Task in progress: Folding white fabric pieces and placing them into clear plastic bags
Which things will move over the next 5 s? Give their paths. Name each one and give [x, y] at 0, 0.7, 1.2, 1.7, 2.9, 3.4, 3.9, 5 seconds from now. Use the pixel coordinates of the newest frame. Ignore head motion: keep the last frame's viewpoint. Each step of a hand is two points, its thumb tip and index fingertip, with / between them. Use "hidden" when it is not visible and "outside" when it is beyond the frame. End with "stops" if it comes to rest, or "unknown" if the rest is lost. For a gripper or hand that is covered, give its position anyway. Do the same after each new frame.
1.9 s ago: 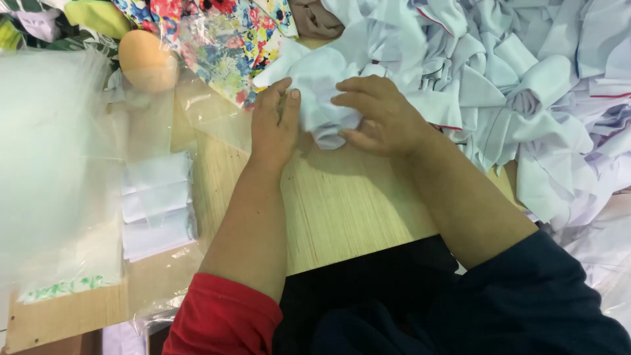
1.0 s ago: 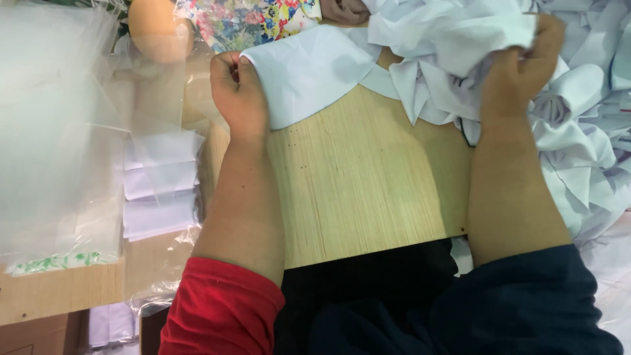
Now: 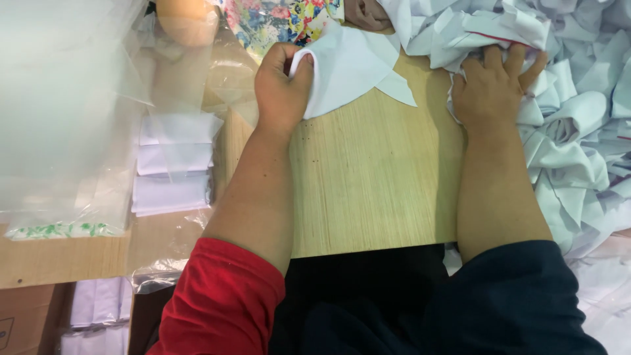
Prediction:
white fabric piece: [343, 67] [379, 77] [377, 167] [381, 164] [387, 180] [388, 190] [345, 176] [329, 192]
left hand: [305, 58]/[302, 63] [336, 76]/[343, 61] [338, 107]/[334, 106] [361, 134]/[360, 106] [341, 235]/[342, 207] [340, 253]/[340, 250] [303, 250]/[308, 270] [300, 272]/[297, 263]
right hand: [464, 72]/[469, 74] [425, 84]/[427, 81] [403, 96]/[409, 93] [406, 82]/[406, 84] [421, 228]/[417, 225] [405, 130]/[408, 121] [343, 76]/[348, 75] [399, 183]/[415, 171]

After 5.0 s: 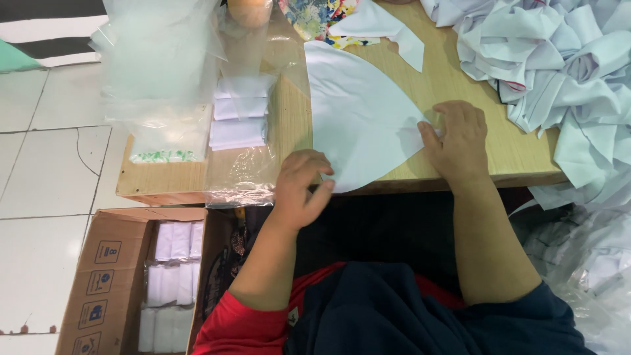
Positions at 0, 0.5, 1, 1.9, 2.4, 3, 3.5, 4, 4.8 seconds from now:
white fabric piece with dark trim: hidden hidden hidden hidden outside outside [388, 52] [380, 61] [358, 24]
left hand: [333, 177]/[331, 175] [346, 169]/[340, 150] [346, 171]/[342, 150] [373, 88]/[374, 77] [372, 79]/[376, 62] [385, 67]/[372, 3] [338, 26]/[345, 23] [357, 47]/[360, 36] outside
right hand: [422, 123]/[436, 112] [411, 130]/[428, 126] [406, 134]/[428, 126] [445, 63]/[447, 57] outside outside outside [390, 59]/[386, 53] [412, 27]/[416, 15]

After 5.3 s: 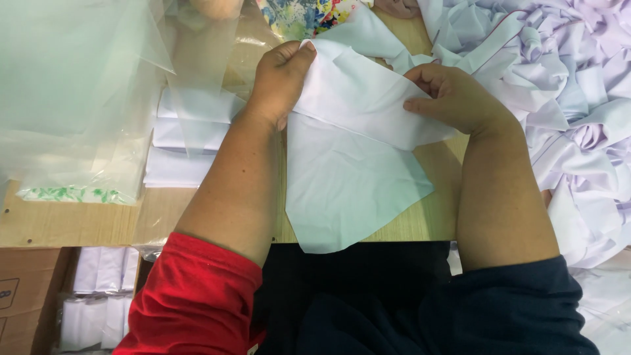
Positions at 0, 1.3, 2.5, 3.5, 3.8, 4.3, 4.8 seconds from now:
white fabric piece with dark trim: [365, 97] [367, 133] [355, 130] [357, 128] [356, 125] [356, 125] [383, 125]
left hand: [311, 43]/[310, 69] [319, 84]/[326, 52] [304, 84]/[301, 83] [307, 70]/[306, 63] [314, 81]/[303, 78] [307, 68]/[305, 69] [331, 97]/[342, 88]
right hand: [411, 106]/[400, 92] [411, 172]/[405, 165] [406, 172]/[399, 167] [398, 176]/[397, 169] [371, 209]/[381, 185] [385, 185]/[388, 185] [443, 163]/[444, 165]

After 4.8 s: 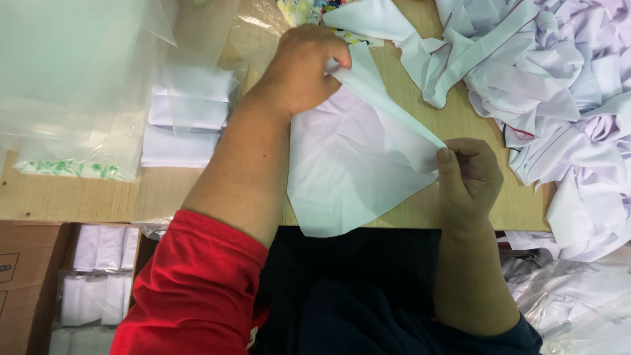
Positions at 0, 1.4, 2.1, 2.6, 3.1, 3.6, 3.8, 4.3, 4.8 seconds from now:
white fabric piece: [345, 163] [351, 162] [337, 180] [333, 172] stops
white fabric piece with dark trim: [385, 108] [367, 111] [373, 149] [365, 139] [367, 137] [365, 133] [364, 137] [374, 132] [374, 132]
left hand: [332, 78]/[345, 69] [349, 231]/[351, 220] [325, 135]/[327, 134] [316, 58]/[312, 44] [301, 52]/[308, 47] [302, 50]/[309, 43] [305, 53]/[311, 44] [305, 55]/[318, 40] [284, 247]/[294, 245]
right hand: [445, 150]/[446, 152] [408, 163]/[413, 143] [433, 199]/[433, 194] [424, 196]/[423, 195] [374, 67]/[376, 56] [384, 58]/[385, 58] [389, 59]/[391, 50] [431, 184]/[429, 178] [420, 195]/[424, 195]

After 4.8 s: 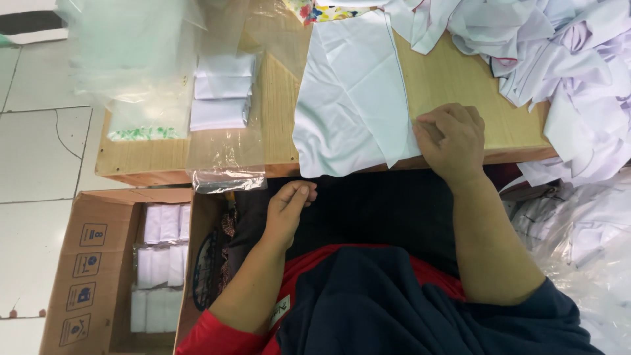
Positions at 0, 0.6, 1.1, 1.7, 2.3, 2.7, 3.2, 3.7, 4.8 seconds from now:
white fabric piece: [340, 113] [342, 111] [358, 105] [361, 104] [360, 102] [366, 113] [370, 112] [373, 107] [358, 97]
white fabric piece with dark trim: [370, 81] [370, 81] [370, 81] [370, 81] [381, 82] [383, 81] [386, 96] [386, 97] [362, 100]
left hand: [304, 187]/[313, 187] [309, 168]/[307, 171] [359, 163]/[353, 163] [367, 171]/[362, 171] [366, 169]/[365, 166] [362, 98]/[367, 102] [378, 55]/[408, 54] [371, 61]/[404, 64] [344, 61]/[356, 62]
right hand: [418, 124]/[422, 122] [420, 126]/[422, 125] [420, 130]/[423, 126] [419, 128]/[424, 124] [409, 145]/[424, 140] [413, 145]/[425, 143] [424, 142]/[427, 146] [432, 128]/[428, 133] [382, 143]/[367, 148]

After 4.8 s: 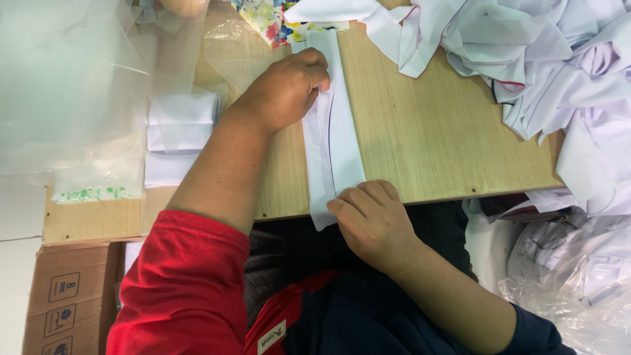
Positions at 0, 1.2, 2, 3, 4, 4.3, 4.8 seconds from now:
white fabric piece: [328, 133] [323, 139] [314, 145] [313, 128] [315, 132] [318, 144] [320, 143]
white fabric piece with dark trim: [337, 128] [330, 137] [322, 143] [320, 125] [322, 131] [325, 143] [326, 141]
left hand: [312, 89]/[325, 90] [323, 115]/[331, 85] [310, 218]/[322, 209] [311, 190]/[310, 181] [314, 195]/[314, 195] [317, 217]/[319, 208] [311, 185]/[315, 171]
right hand: [351, 199]/[334, 207] [348, 223]/[351, 211] [356, 208]/[345, 203] [345, 174]/[348, 156] [347, 198]/[347, 190] [351, 209]/[349, 204] [350, 178]/[346, 171]

